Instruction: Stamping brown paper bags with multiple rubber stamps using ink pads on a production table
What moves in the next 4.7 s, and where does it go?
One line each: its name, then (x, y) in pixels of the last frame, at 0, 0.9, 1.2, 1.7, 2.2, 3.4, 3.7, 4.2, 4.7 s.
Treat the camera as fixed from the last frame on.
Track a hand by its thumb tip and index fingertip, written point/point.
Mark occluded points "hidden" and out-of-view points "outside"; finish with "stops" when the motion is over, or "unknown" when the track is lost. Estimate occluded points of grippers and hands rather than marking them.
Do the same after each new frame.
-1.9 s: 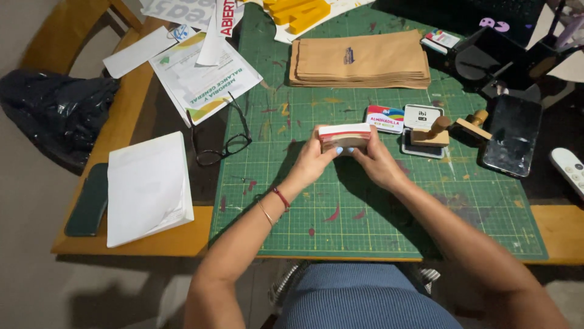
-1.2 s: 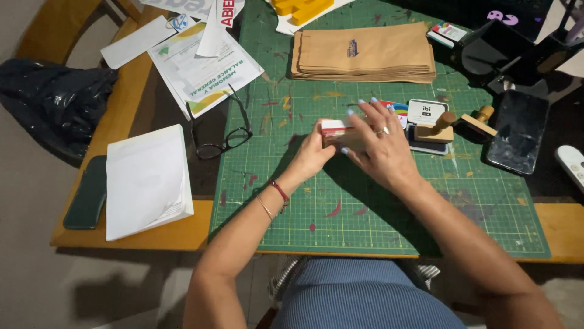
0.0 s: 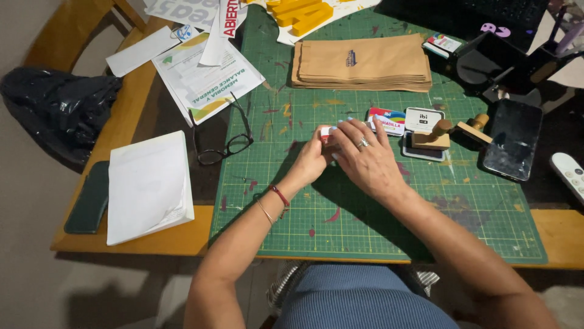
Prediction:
stack of small note papers: (334, 137) (332, 137) (346, 137) stops
left hand: (339, 156)/(334, 133) (337, 159)/(335, 134) (338, 154)/(335, 131) (339, 152)/(334, 130) (336, 151)/(334, 129) (340, 153)/(334, 128) (341, 147)/(351, 123) (338, 145)/(354, 128) (335, 146)/(353, 130)
right hand: (338, 157)/(333, 130) (330, 155)/(332, 125) (358, 131)/(367, 106) (359, 130)/(352, 123) (361, 132)/(357, 127) (355, 147)/(359, 127) stops

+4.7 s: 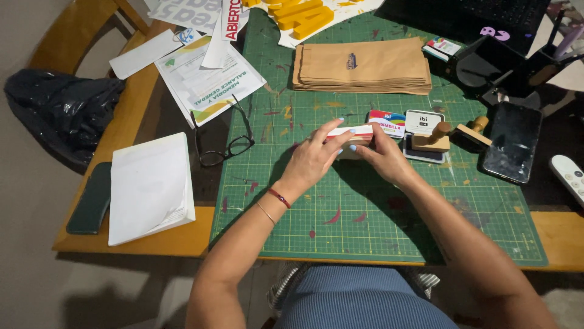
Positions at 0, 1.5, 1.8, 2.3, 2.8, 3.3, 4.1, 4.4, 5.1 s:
left hand: (336, 149)/(354, 132) (341, 147)/(344, 121) (340, 148)/(339, 120) (337, 148)/(335, 128) (339, 154)/(334, 129) (340, 156)/(334, 130) (339, 157)/(334, 128) (344, 158)/(335, 130) (344, 155)/(334, 129)
right hand: (356, 150)/(359, 131) (360, 145)/(361, 125) (358, 144)/(361, 127) (356, 145)/(359, 119) (356, 149)/(364, 119) (357, 141)/(361, 118) (354, 136)/(356, 117) (392, 135)/(383, 132) (386, 142)/(374, 140)

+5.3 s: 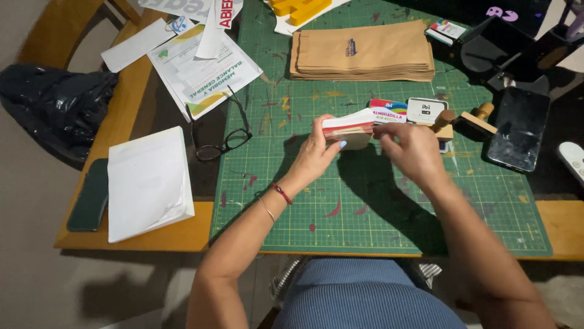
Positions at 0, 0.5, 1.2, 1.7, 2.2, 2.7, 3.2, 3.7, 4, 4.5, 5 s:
stack of small note papers: (349, 129) (349, 129) (348, 128) (348, 128) (349, 129) (345, 134) (386, 114) (433, 96) (432, 85) (434, 77) (437, 67)
left hand: (345, 146)/(334, 118) (345, 146)/(332, 118) (345, 146)/(333, 119) (344, 146)/(333, 120) (344, 147)/(333, 120) (340, 146)/(333, 123) (363, 133)/(350, 104) (404, 104)/(408, 84) (406, 90)/(409, 74) (415, 78)/(416, 68) (410, 73)/(408, 69)
right hand: (382, 139)/(374, 131) (381, 143)/(373, 130) (387, 136)/(372, 128) (386, 134)/(373, 124) (382, 134)/(370, 124) (352, 145)/(341, 100) (398, 125)/(401, 117) (457, 87)/(446, 60) (447, 73)/(433, 69) (446, 65)/(432, 59) (446, 58)/(436, 52)

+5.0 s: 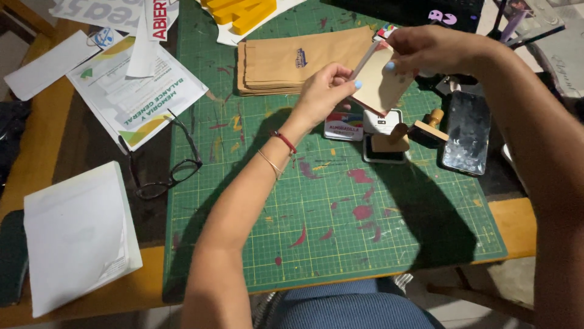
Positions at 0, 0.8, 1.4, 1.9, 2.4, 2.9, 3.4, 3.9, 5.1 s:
stack of small note papers: (383, 77) (401, 41) (448, 22) (448, 40) (441, 53) (437, 62) (434, 62) (436, 60) (426, 49)
left hand: (358, 85)/(355, 80) (387, 60)/(385, 54) (387, 65)/(386, 54) (382, 86)/(388, 76) (386, 92)/(393, 82) (383, 95)/(389, 86) (386, 90)/(390, 85) (389, 91)/(396, 83) (364, 87)/(371, 80)
right hand: (391, 67)/(381, 60) (415, 41)/(421, 27) (452, 41)/(444, 36) (452, 22)/(447, 15) unknown

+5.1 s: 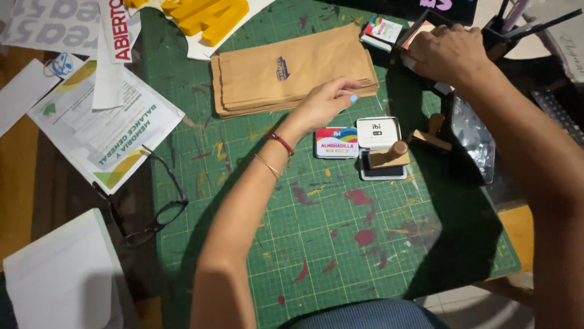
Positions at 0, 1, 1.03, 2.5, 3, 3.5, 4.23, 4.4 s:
stack of small note papers: (418, 41) (430, 37) stops
stack of brown paper bags: (293, 71) (284, 71) (281, 71) (262, 69) (234, 67) (221, 59) (245, 148) (253, 160)
left hand: (353, 98)/(360, 88) (283, 140)/(283, 124) (282, 140)/(282, 124) (262, 101)/(278, 100) (240, 92)/(266, 87) (216, 90)/(204, 89) (223, 145)/(211, 135) (234, 149)/(224, 138)
right hand: (411, 62)/(424, 40) (356, 57)/(367, 62) (356, 57)/(366, 63) (274, 36)/(294, 22) (231, 23)/(257, 21) (245, 14)/(283, 21) (274, 188)/(281, 152) (274, 204)/(287, 161)

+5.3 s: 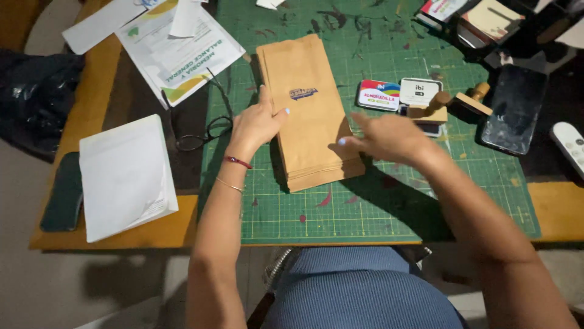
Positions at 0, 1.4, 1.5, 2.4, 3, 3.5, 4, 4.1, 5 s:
wooden rubber stamp with brown handle: (432, 109) (425, 103) (429, 105) (416, 111) (362, 111) (351, 100) (371, 86) stops
left hand: (285, 112)/(262, 88) (288, 103)/(287, 86) (290, 103)/(289, 87) (287, 114)/(287, 93) (298, 133)/(281, 94) (294, 142)/(284, 97) (305, 170)/(304, 131) (299, 146)/(306, 132) (291, 150)/(294, 153)
right hand: (341, 140)/(352, 116) (444, 84)/(433, 83) (452, 87)/(447, 80) (420, 109)/(431, 98) (367, 107)/(371, 87) (342, 107)/(344, 92) (373, 82)/(379, 62) (377, 75)/(386, 56) (372, 78)/(379, 56)

